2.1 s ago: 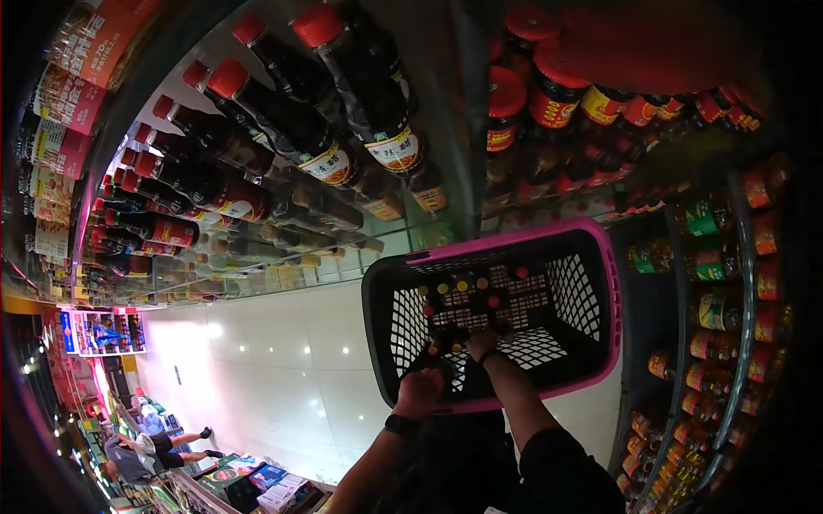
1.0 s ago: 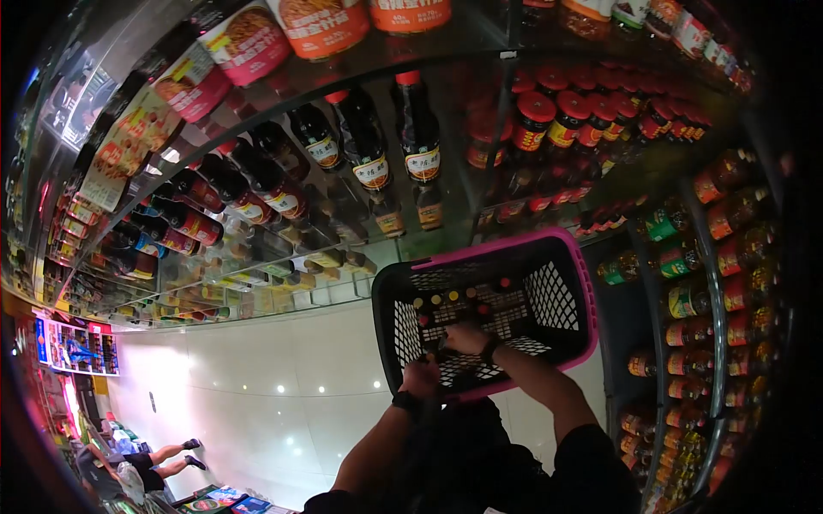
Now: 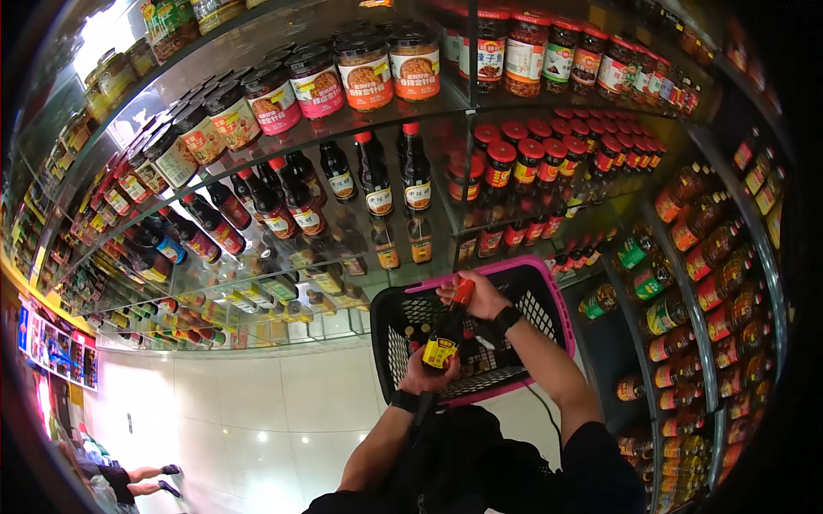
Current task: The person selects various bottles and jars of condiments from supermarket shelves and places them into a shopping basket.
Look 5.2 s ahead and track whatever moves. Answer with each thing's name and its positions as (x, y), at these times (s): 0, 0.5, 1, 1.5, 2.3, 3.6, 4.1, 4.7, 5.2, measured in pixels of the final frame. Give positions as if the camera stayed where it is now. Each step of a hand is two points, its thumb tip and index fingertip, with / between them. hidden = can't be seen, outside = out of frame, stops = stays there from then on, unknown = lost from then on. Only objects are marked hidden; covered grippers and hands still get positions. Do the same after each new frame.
dark sauce bottle with yellow label and red neck: (445, 337) (450, 356) (470, 375) (389, 417) (257, 415) (117, 318) (107, 276) (112, 264) (113, 264)
left hand: (424, 339)/(449, 342) (431, 360)/(449, 351) (431, 381)/(455, 378) (340, 437)/(360, 436) (210, 439)/(213, 435) (95, 330)/(96, 321) (93, 295)/(97, 289) (101, 277)/(102, 280) (98, 275)/(99, 278)
right hand: (457, 270)/(455, 280) (472, 292)/(465, 312) (496, 335)/(485, 342) (390, 390)/(380, 406) (220, 375)/(225, 389) (73, 283)/(77, 297) (71, 252)/(75, 263) (77, 243)/(80, 250) (78, 247)/(82, 255)

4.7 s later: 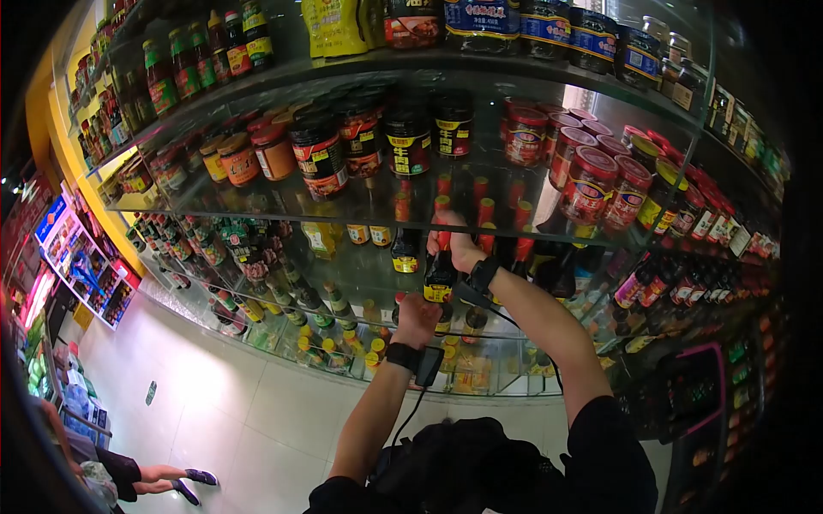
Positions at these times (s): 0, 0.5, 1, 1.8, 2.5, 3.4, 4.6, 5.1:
left hand: (416, 288)/(423, 295) (416, 284)/(421, 290) (412, 287)/(420, 289) (383, 327)/(397, 323) (430, 402)/(438, 400) (619, 476)/(618, 478) (692, 387)/(692, 389) (692, 380)/(694, 380)
right hand: (440, 209)/(438, 226) (432, 218)/(433, 237) (427, 210)/(425, 212) (434, 250)/(434, 243) (519, 391)/(538, 369) (648, 508)/(667, 501) (724, 390)/(732, 381) (694, 371)/(695, 367)

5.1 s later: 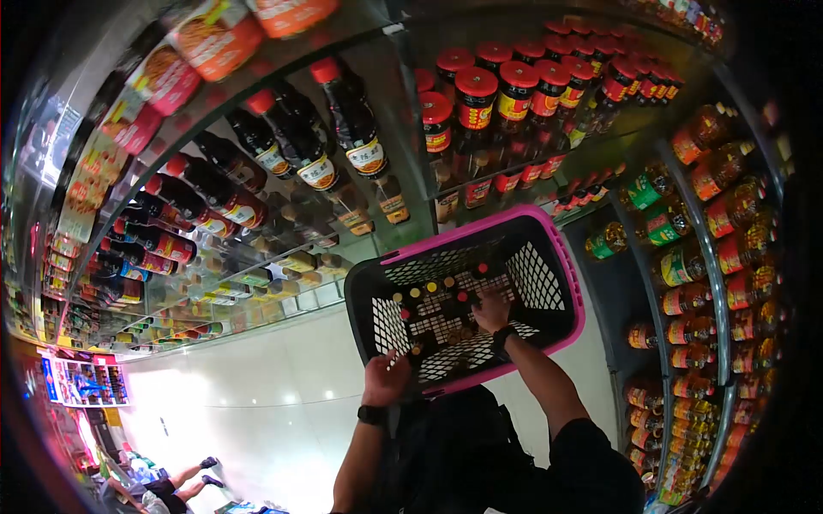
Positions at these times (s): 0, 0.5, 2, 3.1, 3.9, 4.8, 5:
dark sauce bottle with yellow label and red neck: hidden (422, 327) (416, 342) (443, 360) (358, 420) (234, 432) (201, 417)
left hand: (386, 353)/(390, 352) (413, 360)/(412, 358) (392, 347)/(413, 341) (417, 372)/(438, 361) (339, 424)/(358, 416) (238, 441)/(240, 431) (204, 427)/(204, 415)
right hand: (471, 302)/(483, 290) (415, 338)/(414, 334) (442, 273)/(438, 286) (480, 303)/(456, 320) (389, 377)/(363, 391) (213, 393)/(214, 407) (182, 376)/(182, 390)

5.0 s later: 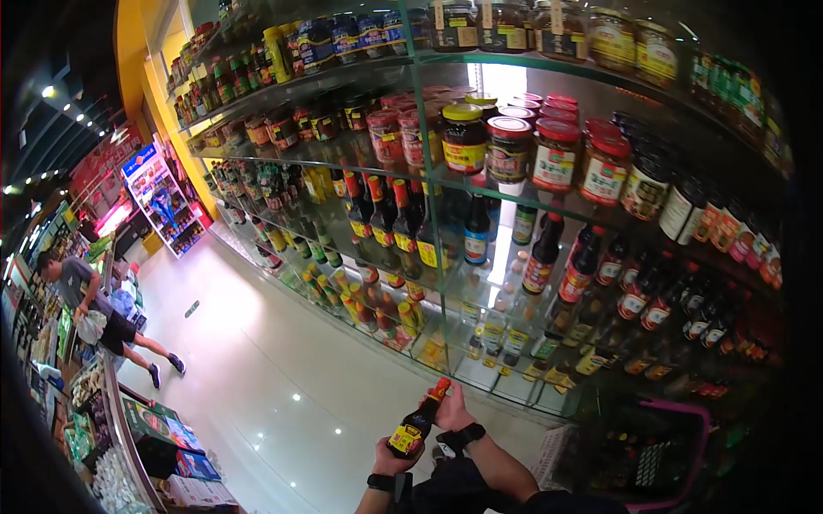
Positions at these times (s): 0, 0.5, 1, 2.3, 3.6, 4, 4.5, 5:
dark sauce bottle with yellow label and red neck: (415, 427) (381, 406) (313, 331) (328, 197) (339, 199) (333, 196) stops
left hand: (392, 434)/(411, 425) (351, 406)/(366, 397) (278, 328)/(287, 318) (300, 196)/(307, 197) (298, 191)/(300, 191) (299, 194)/(305, 194) (296, 196)/(302, 197) (276, 206)/(284, 206)
right hand: (451, 377)/(431, 389) (390, 346)/(374, 359) (301, 264)/(290, 271) (303, 142)/(299, 150) (314, 151)/(316, 150) (300, 152)/(306, 147) (292, 157)/(308, 145) (278, 184)/(285, 166)

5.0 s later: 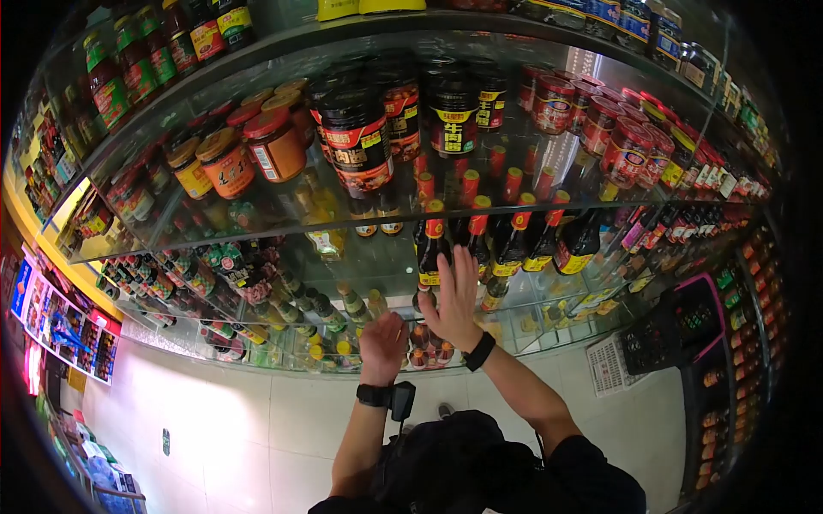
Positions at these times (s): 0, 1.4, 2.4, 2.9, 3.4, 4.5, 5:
soy sauce bottle with red cap and white-red label: hidden hidden (652, 321) (652, 321) (652, 321) (671, 313) (699, 292)
left hand: (375, 318)/(388, 312) (541, 364)/(542, 364) (681, 344)/(682, 346) (701, 310)/(701, 313) (700, 294)/(700, 294) (693, 301)/(692, 302) (700, 291)/(698, 301)
right hand: (426, 291)/(442, 254) (615, 378)/(627, 370) (706, 383)/(710, 382) (727, 337)/(730, 335) (716, 287)/(717, 284) (692, 289)/(694, 291) (722, 252)/(723, 257)

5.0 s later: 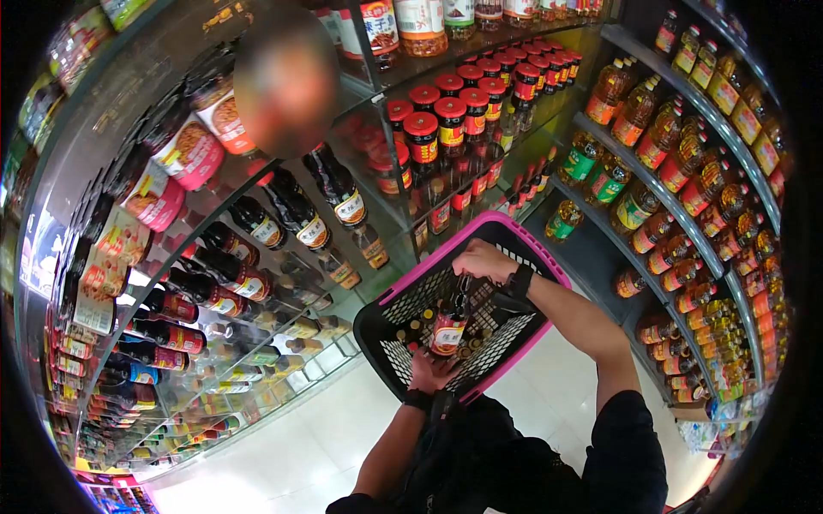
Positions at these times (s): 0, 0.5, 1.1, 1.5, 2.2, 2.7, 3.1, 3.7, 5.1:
soy sauce bottle with red cap and white-red label: (451, 323) (442, 346) (450, 368) (424, 378) (261, 396) (191, 383) (183, 357) (181, 338) (185, 337)
left hand: (425, 344)/(440, 350) (408, 369)/(432, 359) (431, 411)/(443, 395) (413, 419)/(419, 402) (246, 426)/(250, 412) (207, 403)/(219, 393) (192, 383)/(210, 371) (188, 364)/(208, 352) (197, 371)/(211, 358)
right hand: (456, 262)/(469, 269) (448, 291)/(444, 295) (449, 328)/(445, 340) (403, 350)/(403, 364) (170, 400)/(181, 404) (123, 377)/(136, 382) (124, 353)/(134, 358) (127, 335)/(140, 341) (138, 357)/(123, 320)

